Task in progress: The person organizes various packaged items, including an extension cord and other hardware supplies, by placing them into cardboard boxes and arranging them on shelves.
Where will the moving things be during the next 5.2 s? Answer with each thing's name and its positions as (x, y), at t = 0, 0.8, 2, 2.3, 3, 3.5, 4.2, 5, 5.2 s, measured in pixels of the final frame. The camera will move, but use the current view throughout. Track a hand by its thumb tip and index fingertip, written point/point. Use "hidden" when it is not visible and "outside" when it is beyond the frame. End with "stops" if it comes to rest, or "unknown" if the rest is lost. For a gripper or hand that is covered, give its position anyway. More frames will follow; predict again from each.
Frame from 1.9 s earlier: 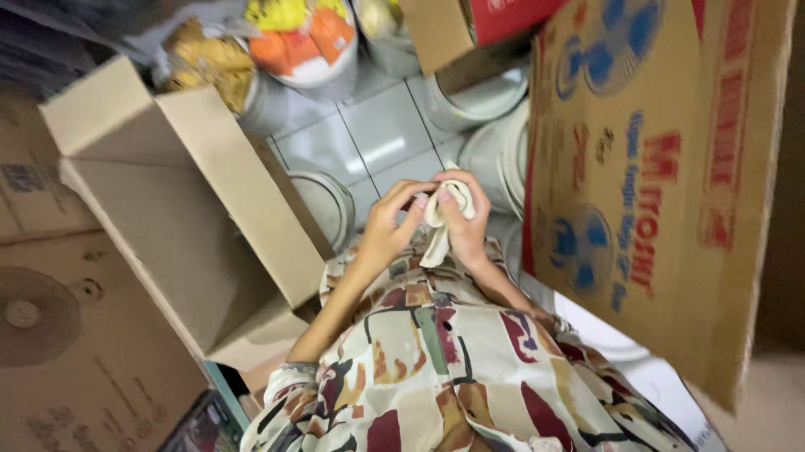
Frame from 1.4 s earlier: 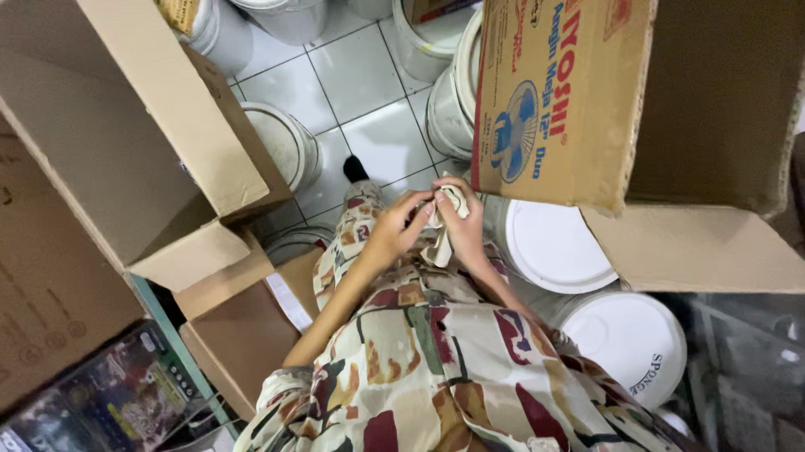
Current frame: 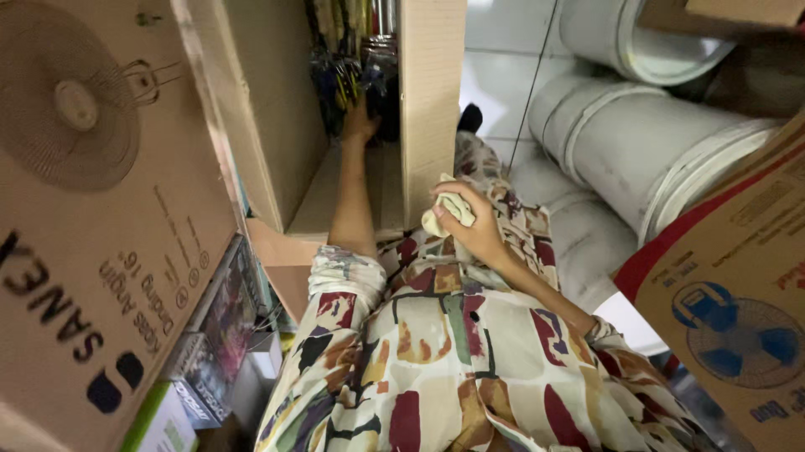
cream cloth rag: (449, 212) (444, 196) (548, 307) (585, 301) (696, 295) (694, 304) (599, 295) (650, 273) (722, 375)
bagged black cable with blue plugs: hidden (355, 95) (575, 332) (585, 272) (629, 293) (628, 305) (600, 240) (630, 286) (654, 356)
left hand: (379, 110)/(365, 79) (373, 94)/(348, 61) (614, 323)/(612, 264) (624, 300)/(622, 281) (610, 325)/(604, 302) (618, 320)/(595, 305) (601, 254)/(606, 235) (690, 361)/(701, 345) (674, 368)/(686, 357)
right hand: (438, 210)/(436, 194) (433, 195)/(431, 178) (526, 304)/(533, 285) (576, 287)/(584, 270) (703, 278)/(683, 264) (668, 289)/(687, 273) (579, 285)/(631, 233) (682, 260)/(680, 229) (752, 385)/(752, 323)

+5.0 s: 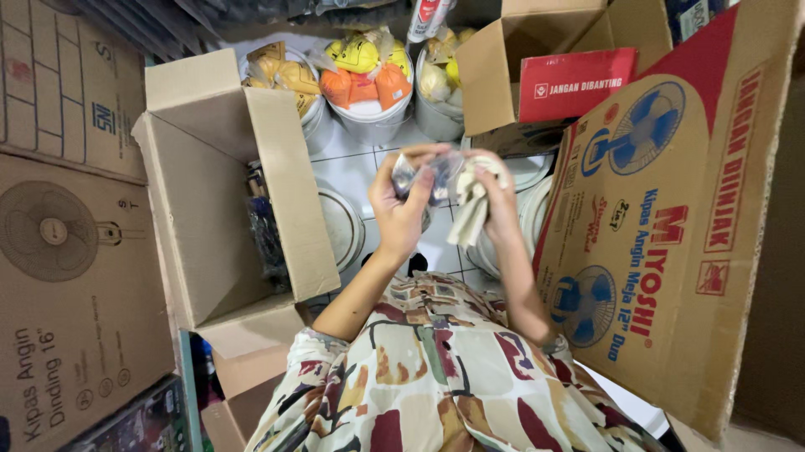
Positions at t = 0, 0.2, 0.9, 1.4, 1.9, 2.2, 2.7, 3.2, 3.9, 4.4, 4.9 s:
cream cloth rag: (473, 195) (494, 197) (498, 198) (410, 168) (385, 54) outside outside outside outside outside outside
bagged black cable with blue plugs: (425, 178) (437, 200) (431, 254) (324, 200) (294, 26) outside outside outside outside outside outside
left hand: (429, 168)/(431, 157) (436, 186)/(441, 178) (441, 193)/(446, 180) (368, 165)/(370, 159) (328, 32)/(332, 36) outside outside outside outside outside outside
right hand: (476, 171)/(470, 158) (495, 183)/(485, 156) (473, 182)/(475, 181) (391, 171)/(390, 147) (362, 40)/(360, 41) outside outside outside outside outside outside

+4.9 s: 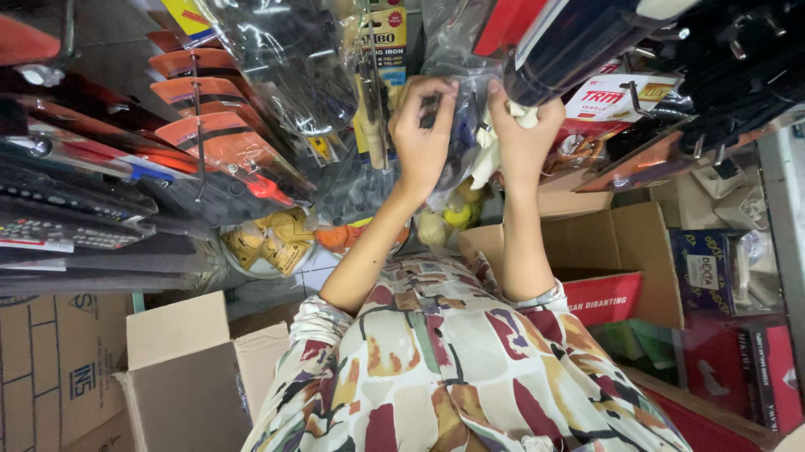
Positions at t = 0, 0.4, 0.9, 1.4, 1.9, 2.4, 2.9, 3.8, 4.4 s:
cream cloth rag: (501, 136) (527, 152) (446, 137) (460, 266) (417, 351) (287, 361) (217, 385) (228, 352) (302, 309)
bagged black cable with blue plugs: (463, 132) (455, 98) (455, 98) (455, 98) hidden hidden hidden hidden hidden
bagged black cable with blue plugs: (223, 322) (223, 322) (223, 322) (223, 322) (223, 322) (223, 322) (223, 322) (284, 289) (334, 308)
left hand: (452, 93)/(448, 91) (450, 196)/(437, 106) (265, 222)/(382, 171) (304, 258)/(379, 236) (304, 382)/(349, 352) (231, 382)/(246, 358) (238, 320)/(221, 312) (243, 290)/(246, 294) (228, 409)/(242, 379)
right hand: (494, 88)/(504, 88) (526, 126)/(559, 104) (429, 134)/(443, 100) (466, 245)/(473, 235) (420, 328)/(423, 323) (278, 343)/(276, 336) (205, 387)/(201, 379) (228, 343)/(226, 326) (280, 302)/(292, 282)

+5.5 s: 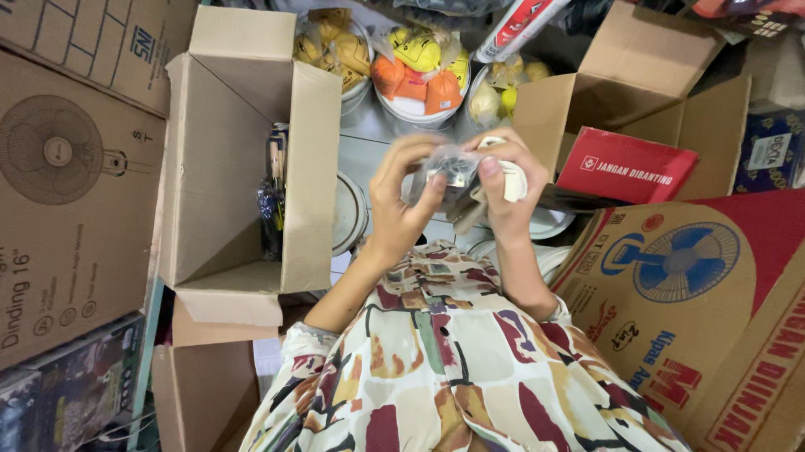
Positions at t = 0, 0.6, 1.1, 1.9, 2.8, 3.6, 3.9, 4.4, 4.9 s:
cream cloth rag: (506, 180) (495, 174) (509, 182) (519, 174) (532, 202) (530, 123) (452, 217) (523, 165) (439, 209)
bagged black cable with blue plugs: (450, 173) (449, 176) (456, 183) (460, 190) (440, 199) (399, 195) (415, 188) (434, 175) (437, 187)
left hand: (443, 173)/(431, 153) (437, 170)/(414, 172) (452, 160)/(452, 161) (443, 167)/(446, 162) (417, 157)/(419, 158) (375, 124)/(373, 138) (394, 126)/(396, 129) (411, 138)/(408, 132) (397, 165)/(396, 158)
right hand: (485, 162)/(476, 162) (470, 183)/(468, 147) (493, 160)/(474, 162) (494, 171)/(490, 161) (560, 206)/(583, 168) (557, 104)/(562, 68) (434, 235)/(454, 179) (565, 179)/(514, 136) (406, 192)/(404, 163)

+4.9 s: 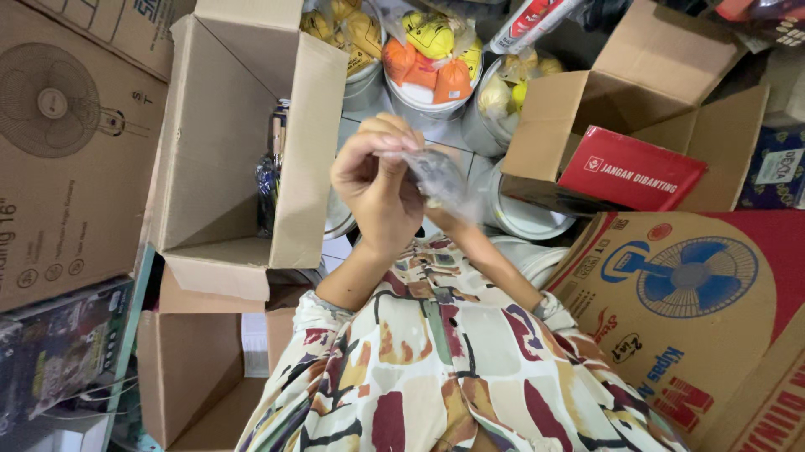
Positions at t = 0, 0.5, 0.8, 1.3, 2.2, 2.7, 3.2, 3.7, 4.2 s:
cream cloth rag: (436, 205) (535, 135) (499, 154) (510, 168) (503, 162) (575, 30) outside outside outside
bagged black cable with blue plugs: (438, 178) (449, 148) (479, 155) (472, 171) (481, 148) (548, 19) outside outside outside
left hand: (400, 153)/(399, 147) (422, 123)/(418, 114) (455, 139)/(449, 128) (454, 140)/(439, 116) (479, 129)/(471, 125) (542, 16)/(538, 11) outside outside outside
right hand: (405, 186)/(405, 156) (563, 154)/(556, 90) (497, 174)/(509, 135) (493, 158)/(489, 153) (476, 162)/(482, 149) (554, 16)/(559, 3) outside outside outside

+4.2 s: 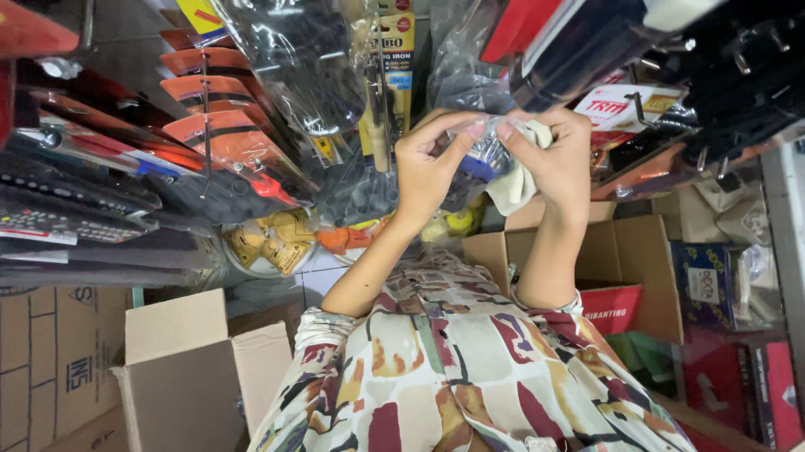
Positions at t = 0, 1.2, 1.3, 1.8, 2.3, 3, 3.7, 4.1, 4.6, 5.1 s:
cream cloth rag: (519, 169) (483, 191) (485, 190) (481, 167) (512, 183) (527, 209) (339, 297) (256, 310) (196, 322) (196, 316)
bagged black cable with blue plugs: (477, 161) (450, 178) (452, 177) (440, 175) (475, 153) (475, 153) hidden hidden hidden hidden
left hand: (478, 130)/(480, 117) (449, 158)/(428, 145) (449, 158)/(430, 145) (441, 120)/(429, 111) (456, 159)/(440, 134) (435, 193)/(438, 186) (264, 316)/(266, 303) (212, 339)/(206, 325) (246, 304)/(235, 291) (231, 293)/(221, 268)
right hand: (501, 130)/(510, 130) (469, 152)/(483, 143) (471, 155)/(483, 144) (465, 121)/(476, 119) (514, 165)/(526, 148) (557, 191)/(557, 192) (347, 272)/(351, 269) (248, 294)/(248, 287) (193, 311)/(184, 304) (201, 305)/(194, 301)

